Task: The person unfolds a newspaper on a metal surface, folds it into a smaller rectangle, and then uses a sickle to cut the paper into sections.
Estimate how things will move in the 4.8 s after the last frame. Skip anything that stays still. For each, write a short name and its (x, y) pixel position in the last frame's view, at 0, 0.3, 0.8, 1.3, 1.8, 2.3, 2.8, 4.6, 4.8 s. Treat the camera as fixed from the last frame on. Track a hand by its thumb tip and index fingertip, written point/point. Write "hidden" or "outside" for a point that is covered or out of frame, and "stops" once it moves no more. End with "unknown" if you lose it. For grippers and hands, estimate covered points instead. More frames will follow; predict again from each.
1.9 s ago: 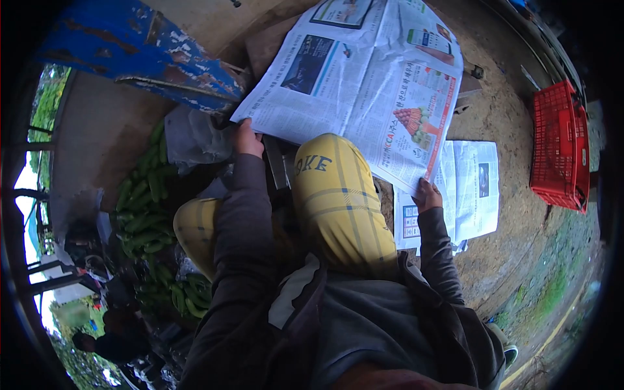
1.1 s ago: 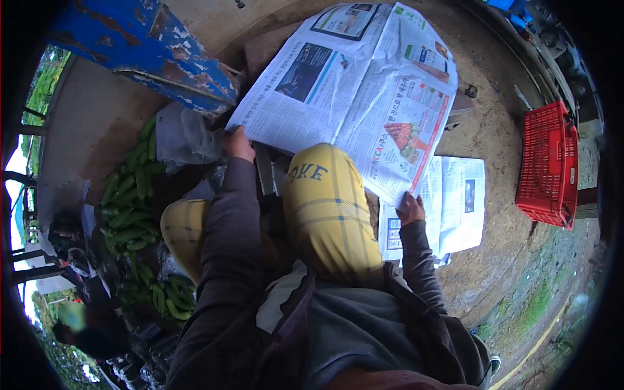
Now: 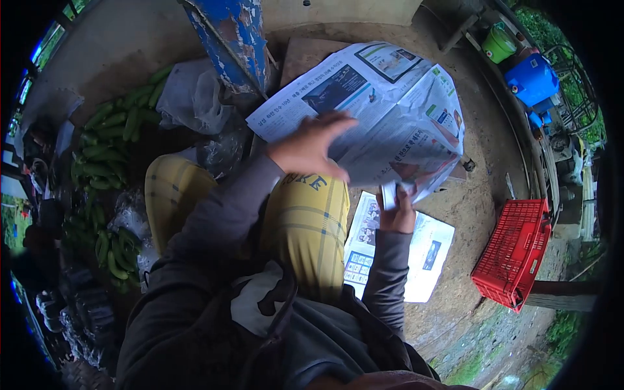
large newspaper sheet with colorful ads: (380, 109) (375, 102) (370, 132) (393, 129) (377, 130) (392, 140) (378, 128) (395, 136) (397, 142)
left hand: (341, 171)/(353, 114) (351, 153)/(368, 133) (291, 212)/(312, 203) (296, 147)/(309, 143) (275, 149)/(286, 137) (283, 136)/(295, 135) (245, 133)/(253, 131) (235, 103)/(241, 96) (240, 101)/(246, 95)
right hand: (401, 189)/(403, 179) (385, 157)/(381, 147) (496, 135)/(474, 124) (500, 186)/(496, 178) (487, 207)/(483, 207) (498, 229)/(496, 226) (489, 212)/(487, 209) (488, 214)/(494, 208) (504, 207)/(505, 199)

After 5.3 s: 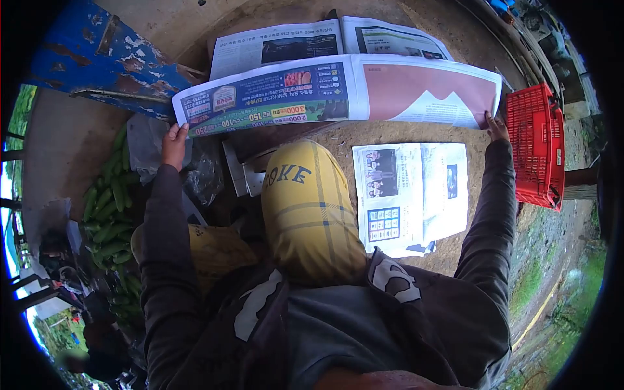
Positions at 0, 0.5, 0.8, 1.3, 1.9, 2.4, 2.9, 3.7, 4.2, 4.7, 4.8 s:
large newspaper sheet with colorful ads: (343, 76) (341, 78) (341, 83) (332, 83) (338, 87) (305, 86) (308, 89) (299, 90) stops
left hand: (185, 124)/(190, 122) (192, 111)/(191, 111) (200, 111)/(197, 113) (208, 117)/(204, 121) (207, 120)/(205, 126) (210, 126)/(211, 130) (218, 133)/(218, 137) stops
right hand: (488, 112)/(487, 114) (477, 116)/(483, 122) (478, 119)/(485, 125) (476, 129)/(473, 131) (472, 137)/(477, 139) (461, 143)/(476, 137) (468, 141)/(479, 136) (470, 142)/(475, 136) (467, 150)/(476, 138) (466, 150)/(476, 143) (466, 150)/(476, 144)

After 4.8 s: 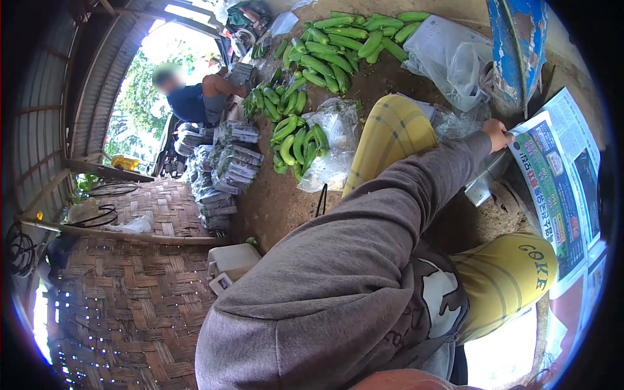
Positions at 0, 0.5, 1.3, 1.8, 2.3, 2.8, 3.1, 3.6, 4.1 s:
large newspaper sheet with colorful ads: (570, 210) (571, 209) (571, 209) (571, 209) (571, 218) (580, 252) (579, 260) (580, 259) (579, 252)
left hand: (511, 139)/(506, 139) (511, 139)/(507, 139) (511, 139)/(506, 139) (510, 138)/(505, 139) (509, 135)/(504, 138) stops
right hand: (530, 380)/(533, 386) (531, 378)/(532, 385) (532, 377)/(533, 382) (536, 371)/(537, 376) (544, 365)/(544, 367) unknown

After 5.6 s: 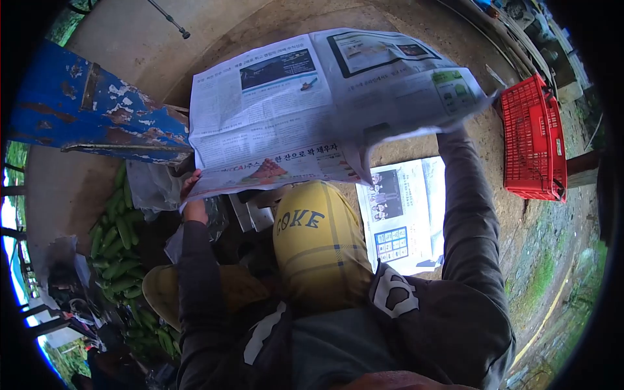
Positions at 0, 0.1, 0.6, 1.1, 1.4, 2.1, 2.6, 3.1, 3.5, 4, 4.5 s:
large newspaper sheet with colorful ads: (327, 105) (329, 109) (328, 108) (336, 118) (340, 119) (333, 128) (322, 120) (326, 94) (312, 90) (324, 94) (312, 99)
sickle: hidden hidden hidden hidden (482, 192) (407, 244) stops
left hand: (197, 181)/(198, 175) (199, 184)/(199, 178) (205, 183)/(204, 180) (194, 177)/(195, 172) (198, 179)/(199, 174) (206, 181)/(211, 178) (210, 187)/(210, 184) (241, 187)/(243, 180) (297, 154)/(299, 148) (256, 162)/(263, 138) (224, 172)/(222, 166)
right hand: (465, 95)/(453, 88) (463, 101)/(451, 93) (457, 90)/(445, 85) (469, 156)/(461, 152) (457, 226)/(464, 230) (427, 195)/(408, 189) (418, 151)/(419, 143) (428, 92)/(440, 86) (362, 180)/(364, 150) (412, 159)/(417, 148) (414, 143)/(411, 135)

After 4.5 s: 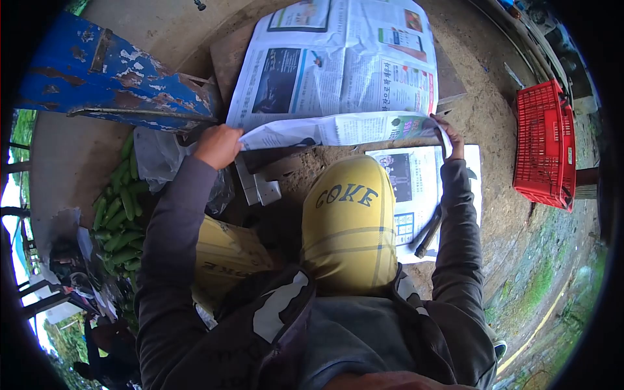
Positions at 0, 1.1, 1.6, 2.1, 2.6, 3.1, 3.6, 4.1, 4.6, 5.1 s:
large newspaper sheet with colorful ads: (341, 73) (340, 55) (330, 65) (326, 59) (329, 69) (331, 75) (328, 74) (328, 73) (309, 65) (300, 69)
left hand: (242, 142)/(239, 135) (217, 97)/(219, 95) (233, 113)/(233, 112) (225, 108)/(224, 109) (241, 114)/(238, 114) (245, 121)/(240, 125) (241, 118)/(235, 126) (246, 122)/(238, 128) (242, 123)/(233, 128) (238, 124)/(224, 128)
right hand: (439, 130)/(436, 122) (455, 88)/(455, 86) (435, 100)/(436, 101) (439, 76)/(435, 77) (444, 106)/(441, 107) (440, 114)/(437, 112) (439, 106)/(437, 108) (436, 100)/(435, 103) (432, 97)/(433, 102) (426, 96)/(427, 102)

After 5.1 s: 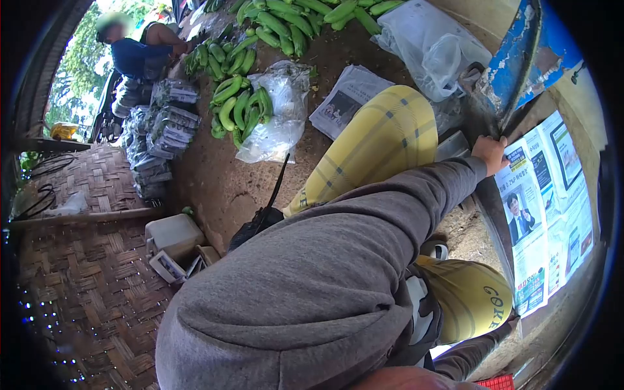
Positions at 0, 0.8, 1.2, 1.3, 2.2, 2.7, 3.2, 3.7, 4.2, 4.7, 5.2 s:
large newspaper sheet with colorful ads: (546, 210) (547, 215) (545, 214) (545, 214) (545, 214) (546, 227) (551, 229) (549, 228) (548, 229) (548, 230) (547, 235)
right hand: (520, 313)/(515, 313) (518, 321)/(513, 318) (517, 323)/(513, 319) (517, 321)/(513, 317) (519, 323)/(516, 323) (520, 320)/(519, 323) (535, 242)/(548, 240) stops

